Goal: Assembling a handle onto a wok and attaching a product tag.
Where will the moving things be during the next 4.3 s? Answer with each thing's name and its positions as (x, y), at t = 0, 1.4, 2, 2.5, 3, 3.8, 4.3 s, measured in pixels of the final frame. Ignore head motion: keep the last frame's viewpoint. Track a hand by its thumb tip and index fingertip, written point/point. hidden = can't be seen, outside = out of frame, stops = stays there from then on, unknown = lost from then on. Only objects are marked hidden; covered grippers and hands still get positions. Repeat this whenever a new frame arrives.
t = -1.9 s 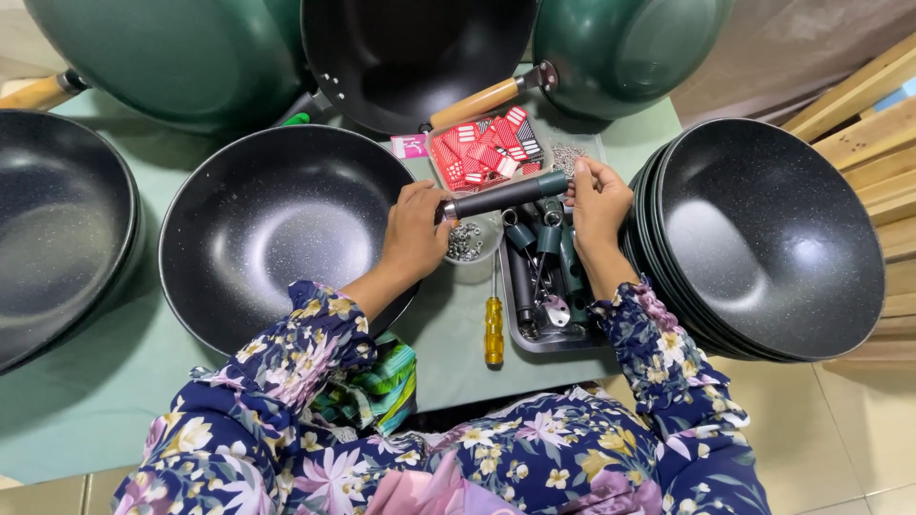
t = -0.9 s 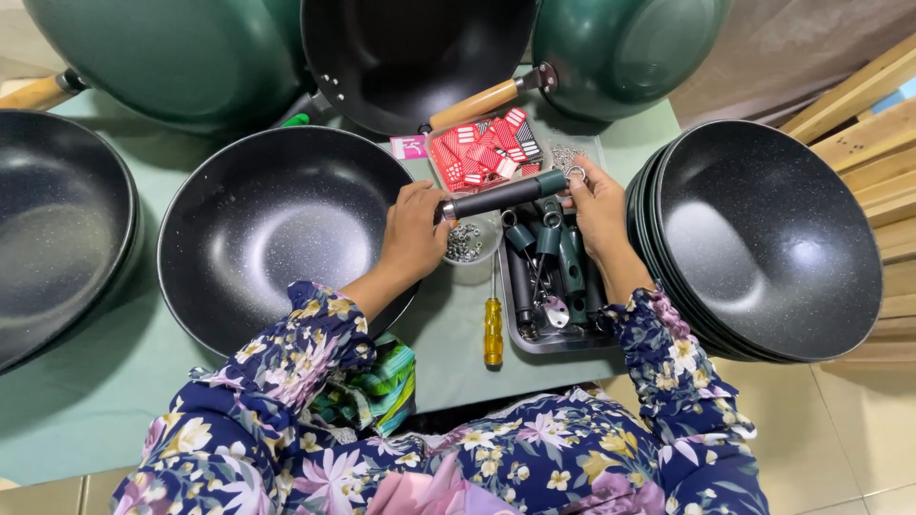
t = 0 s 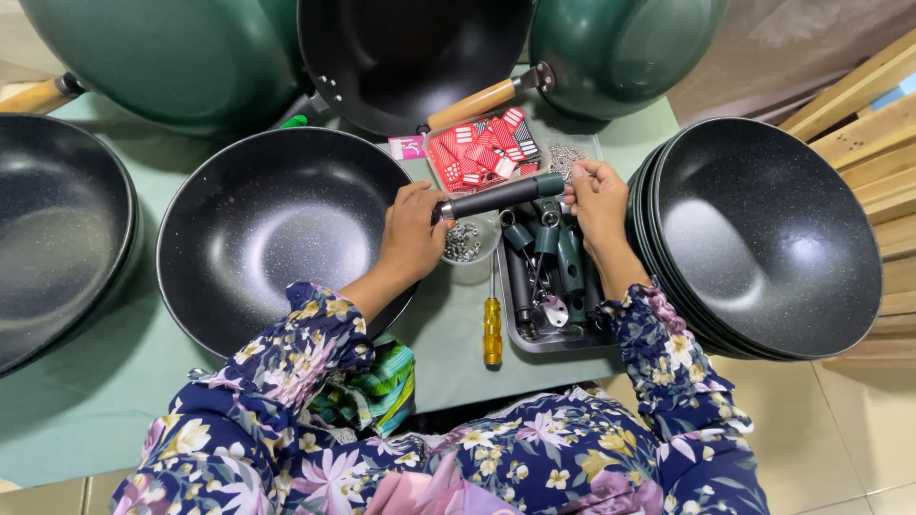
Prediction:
right hand: (576, 167)/(575, 165) (575, 174)/(574, 166) (569, 180)/(574, 160) (576, 171)/(568, 169) (566, 184)/(572, 161) (570, 168)/(561, 174) (572, 168)/(563, 164)

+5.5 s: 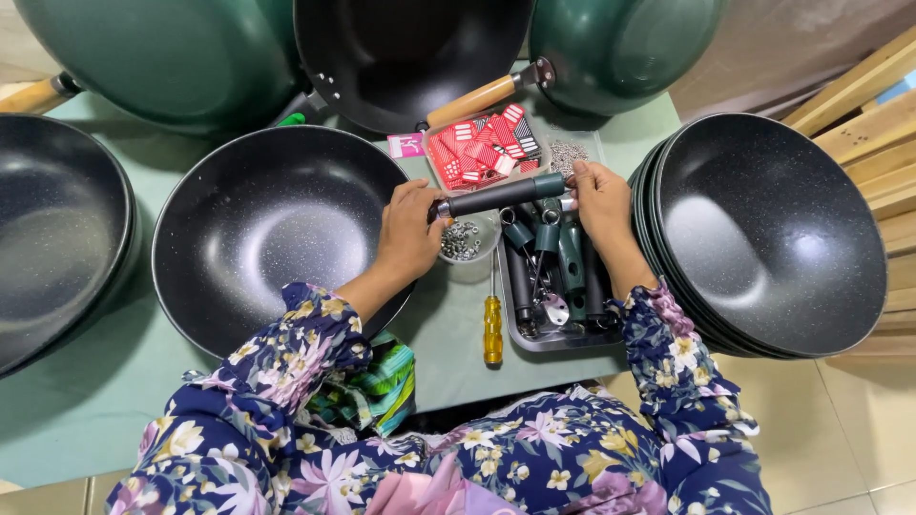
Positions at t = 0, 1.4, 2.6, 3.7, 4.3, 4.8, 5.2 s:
right hand: (578, 160)/(569, 180) (571, 165)/(564, 177) (566, 176)/(565, 177) (568, 178)/(565, 170) (562, 169)/(567, 166) (563, 182)/(566, 158) (562, 168)/(560, 181)

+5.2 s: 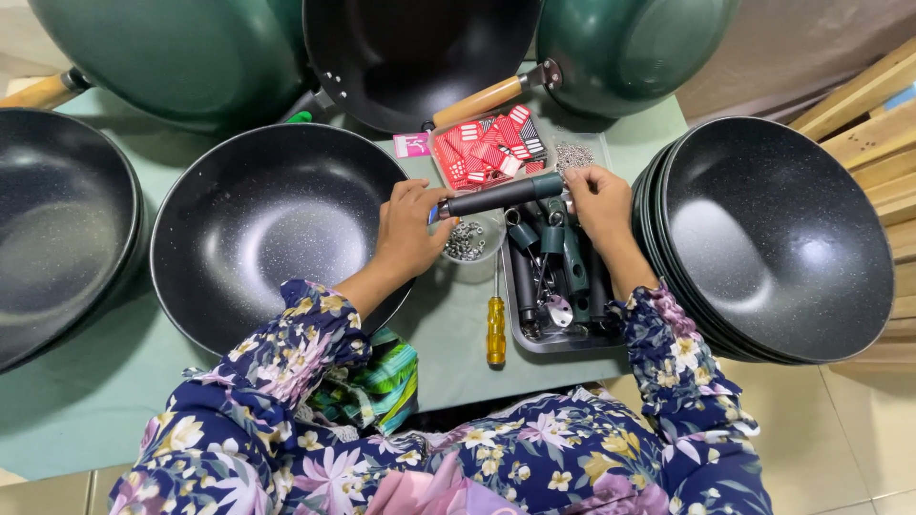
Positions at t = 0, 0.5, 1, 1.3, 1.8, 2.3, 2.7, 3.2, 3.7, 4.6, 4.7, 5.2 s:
right hand: (568, 170)/(566, 182) (565, 189)/(570, 168) (571, 169)/(567, 186) (570, 177)/(572, 166) (565, 177)/(568, 172) (569, 180)/(571, 171) (569, 181)/(567, 167) (566, 173)/(573, 168) (567, 193)/(572, 169) (566, 181)/(565, 173) (573, 173)/(563, 182) (568, 184)/(568, 164)

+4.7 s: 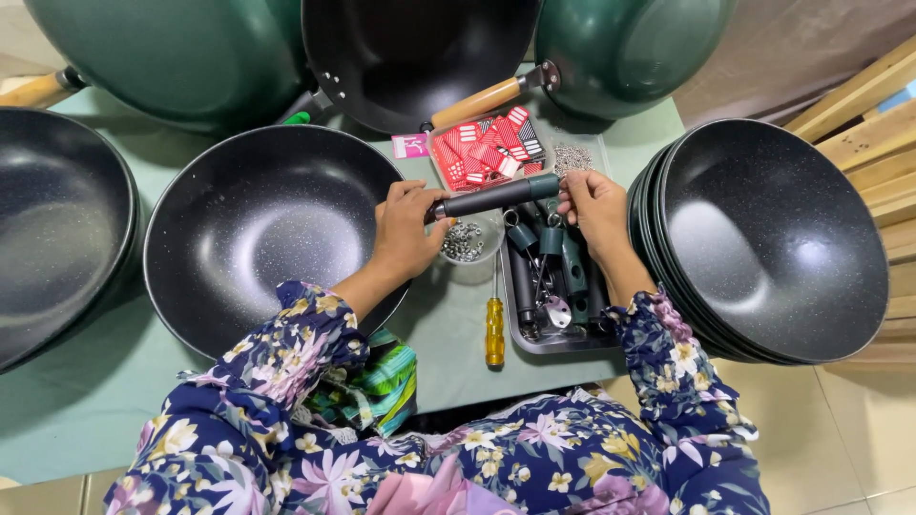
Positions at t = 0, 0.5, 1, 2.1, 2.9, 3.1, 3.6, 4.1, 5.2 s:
left hand: (450, 224)/(446, 200) (449, 224)/(445, 200) (449, 226)/(446, 200) (448, 224)/(445, 200) (449, 224)/(444, 201) (447, 224)/(444, 200) (449, 226)/(444, 201) (448, 226)/(444, 201) (485, 154)/(483, 150)
right hand: (571, 173)/(561, 182) (566, 184)/(566, 163) (564, 173)/(562, 184) (563, 171)/(558, 178) (561, 184)/(562, 163) (560, 176)/(558, 173) (565, 170)/(562, 186) (564, 171)/(564, 189) (595, 101)/(596, 98)

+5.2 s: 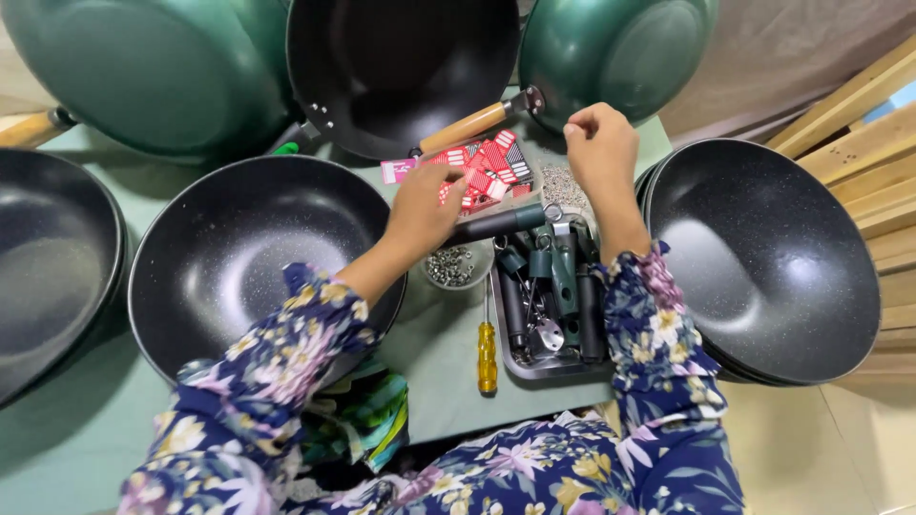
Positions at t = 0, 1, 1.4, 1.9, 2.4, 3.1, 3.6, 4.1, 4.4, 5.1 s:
small metal ball chain: hidden (546, 171) (548, 135) (487, 142) (476, 138) (458, 131) (399, 183) (359, 276) (361, 308) (364, 328)
red and white product tag: hidden hidden hidden hidden (467, 157) (448, 125) (407, 223) (383, 301) (375, 326) (358, 301)
left hand: (466, 182)/(465, 177) (563, 144)/(544, 173) (538, 125)/(550, 129) (482, 151)/(487, 144) (467, 190)/(467, 176) (453, 128)/(445, 116) (380, 201)/(379, 190) (348, 277)/(360, 266) (356, 307)/(362, 294) (355, 306)/(365, 303)
right hand: (573, 127)/(574, 124) (556, 176)/(557, 179) (559, 133)/(553, 135) (491, 137)/(489, 136) (472, 181)/(481, 178) (462, 133)/(460, 129) (416, 182)/(412, 180) (362, 285)/(357, 285) (371, 306)/(364, 313) (371, 312)/(368, 330)

